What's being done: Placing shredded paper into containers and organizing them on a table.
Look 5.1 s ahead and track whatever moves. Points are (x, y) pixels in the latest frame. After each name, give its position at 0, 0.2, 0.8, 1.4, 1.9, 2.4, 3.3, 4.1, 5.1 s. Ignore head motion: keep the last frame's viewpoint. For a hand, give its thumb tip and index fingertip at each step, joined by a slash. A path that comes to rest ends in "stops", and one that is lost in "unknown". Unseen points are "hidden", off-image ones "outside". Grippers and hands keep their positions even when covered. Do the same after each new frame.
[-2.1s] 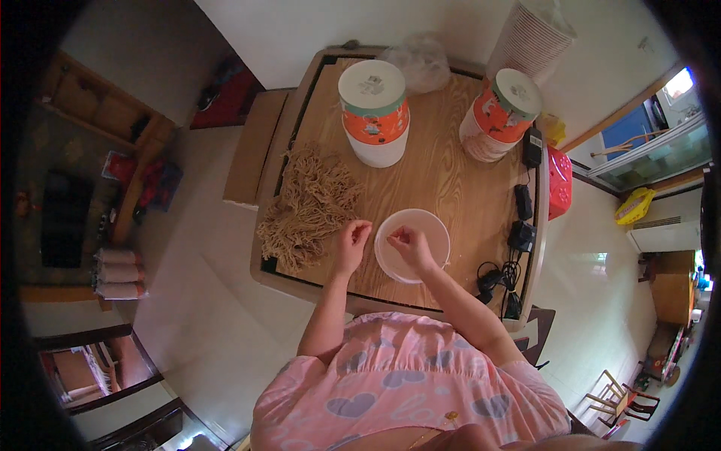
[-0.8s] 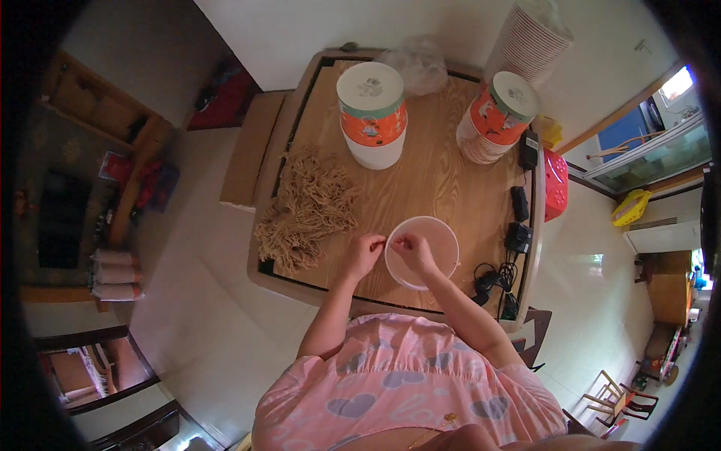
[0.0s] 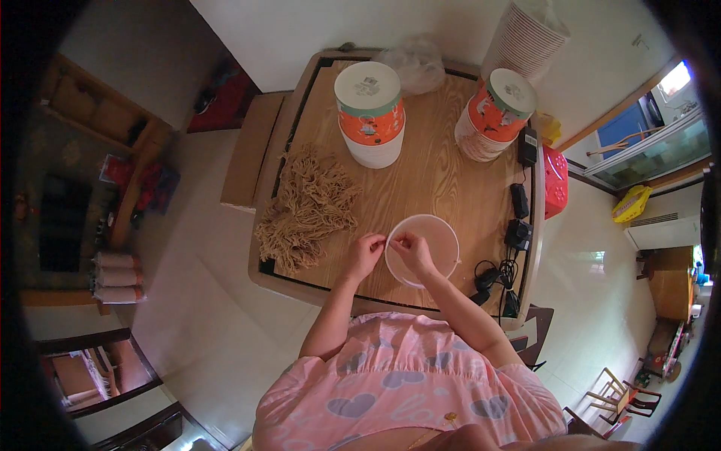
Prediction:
orange printed paper bucket: (422, 251) (424, 252) (428, 252) (431, 289) (423, 282) (429, 278) (425, 282) stops
brown twine string: (390, 241) (390, 242) (396, 242) (405, 258) (400, 251) (397, 269) (410, 245) (408, 244) (416, 246)
left hand: (381, 245)/(383, 238) (383, 245)/(385, 241) (387, 240)/(389, 242) (392, 236)/(390, 239) (395, 230)/(395, 232) (409, 240)/(410, 244) stops
right hand: (392, 244)/(396, 244) (391, 249)/(396, 241) (410, 229)/(409, 223) (417, 259)/(417, 253) (415, 275)/(415, 266) (392, 306)/(384, 298) (414, 237)/(416, 235) (414, 238)/(415, 239) (418, 228)/(422, 237)

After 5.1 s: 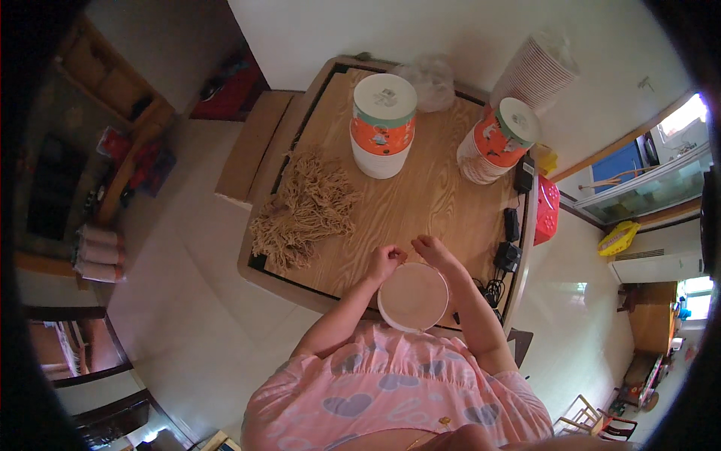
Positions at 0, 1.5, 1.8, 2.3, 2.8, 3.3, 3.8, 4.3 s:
brown twine string: (409, 258) (403, 258) (404, 257) (404, 260) (395, 258) stops
left hand: (404, 255)/(402, 255) (400, 262)/(401, 257) (403, 261)/(402, 258) (400, 259)/(401, 257) (390, 251)/(394, 254) (384, 249)/(388, 252) stops
right hand: (412, 241)/(415, 250) (406, 250)/(407, 249) (406, 251)/(408, 250) (407, 255)/(408, 254) (402, 254)/(405, 252) (399, 253)/(401, 253) stops

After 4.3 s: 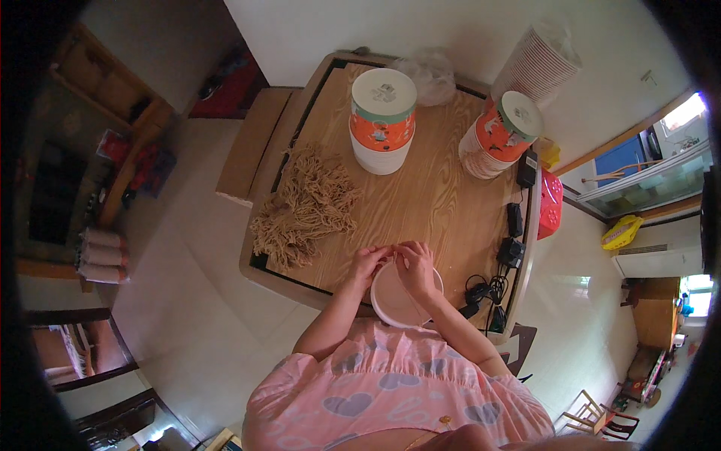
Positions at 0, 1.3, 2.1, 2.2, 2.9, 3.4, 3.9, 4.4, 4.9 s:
brown twine string: (393, 255) (396, 269) stops

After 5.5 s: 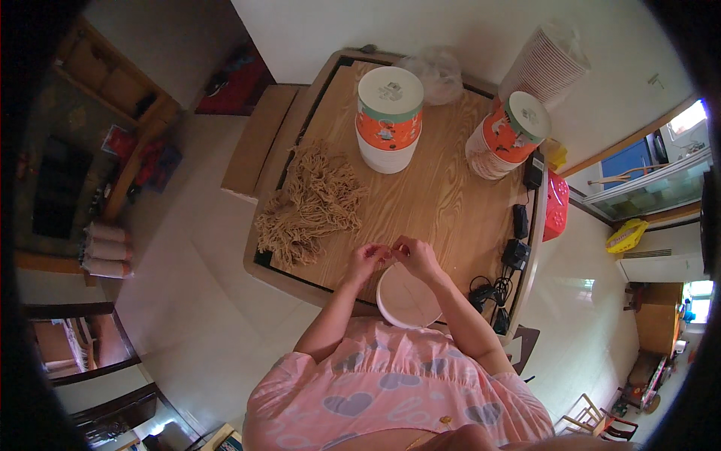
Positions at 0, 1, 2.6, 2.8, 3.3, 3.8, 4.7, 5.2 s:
brown twine string: (399, 269) (390, 253) (389, 253) (390, 253) (390, 252) (394, 250) (395, 248) (401, 251)
left hand: (382, 248)/(385, 248) (386, 252)/(384, 246) (386, 246)/(386, 245) (385, 246)/(384, 246) (384, 243)/(383, 243) (389, 246)/(388, 242) (391, 240)/(392, 241) (400, 242)/(398, 245)
right hand: (395, 252)/(398, 248) (394, 253)/(396, 248) (396, 250)/(397, 250) (395, 251)/(397, 250) (394, 250)/(397, 249) (400, 249)/(402, 246) (401, 245)/(403, 244) (406, 240)/(405, 242)

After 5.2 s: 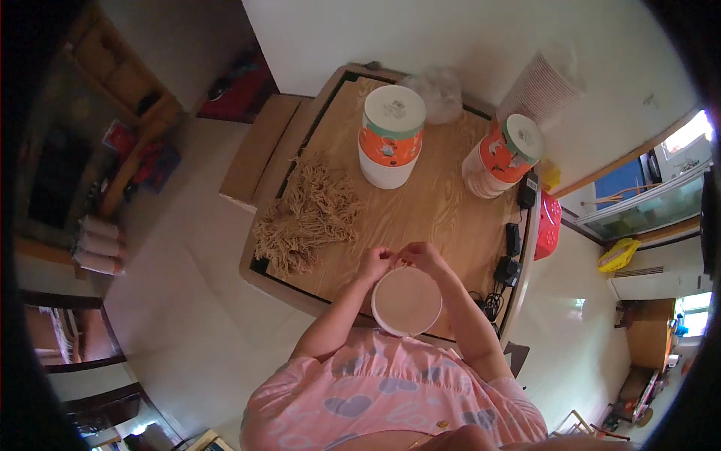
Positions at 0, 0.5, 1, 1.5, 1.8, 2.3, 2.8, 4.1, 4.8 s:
orange printed paper bucket: (407, 301) (398, 299) (400, 302) (401, 303) (402, 305) (403, 304) (403, 309) (402, 307) (394, 262)
brown twine string: (395, 265) (396, 267) (397, 268) (395, 271) (401, 275) (401, 273) (400, 278) (396, 283) hidden
left hand: (396, 256)/(393, 259) (386, 256)/(386, 256) (390, 253)/(392, 255) (388, 252)/(388, 254) (389, 259)/(392, 256) (397, 262)/(396, 262) (398, 267)/(395, 267) (396, 263)/(395, 265) (418, 277)/(415, 267)
right hand: (401, 254)/(400, 257) (404, 260)/(405, 263) (403, 259)/(401, 264) (398, 261)/(400, 266) (402, 269)/(403, 273) (405, 264)/(403, 270) (405, 272)/(406, 275) (403, 272)/(405, 276) (425, 254)/(431, 250)

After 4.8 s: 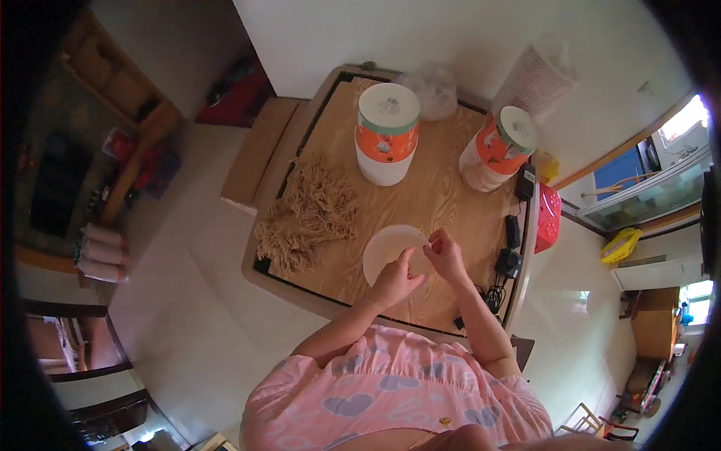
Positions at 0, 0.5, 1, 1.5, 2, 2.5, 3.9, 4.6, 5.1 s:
orange printed paper bucket: (397, 257) (426, 224) (434, 214) (450, 195) (450, 186) (507, 158) (522, 132) (515, 132) (513, 137)
left hand: (420, 272)/(417, 262) (411, 246)/(408, 247) (399, 241)/(397, 232) (412, 215)/(406, 212) (405, 214)/(401, 212) (469, 221)/(465, 208) (525, 180)/(527, 177) (518, 181)/(520, 178) (516, 182)/(518, 180)
right hand: (427, 249)/(433, 245) (456, 221)/(463, 215) (472, 215)/(474, 209) (485, 220)/(492, 216) (468, 234)/(474, 232) (523, 206)/(528, 206) (537, 147)/(535, 140) (532, 146)/(530, 137) (530, 147)/(528, 138)

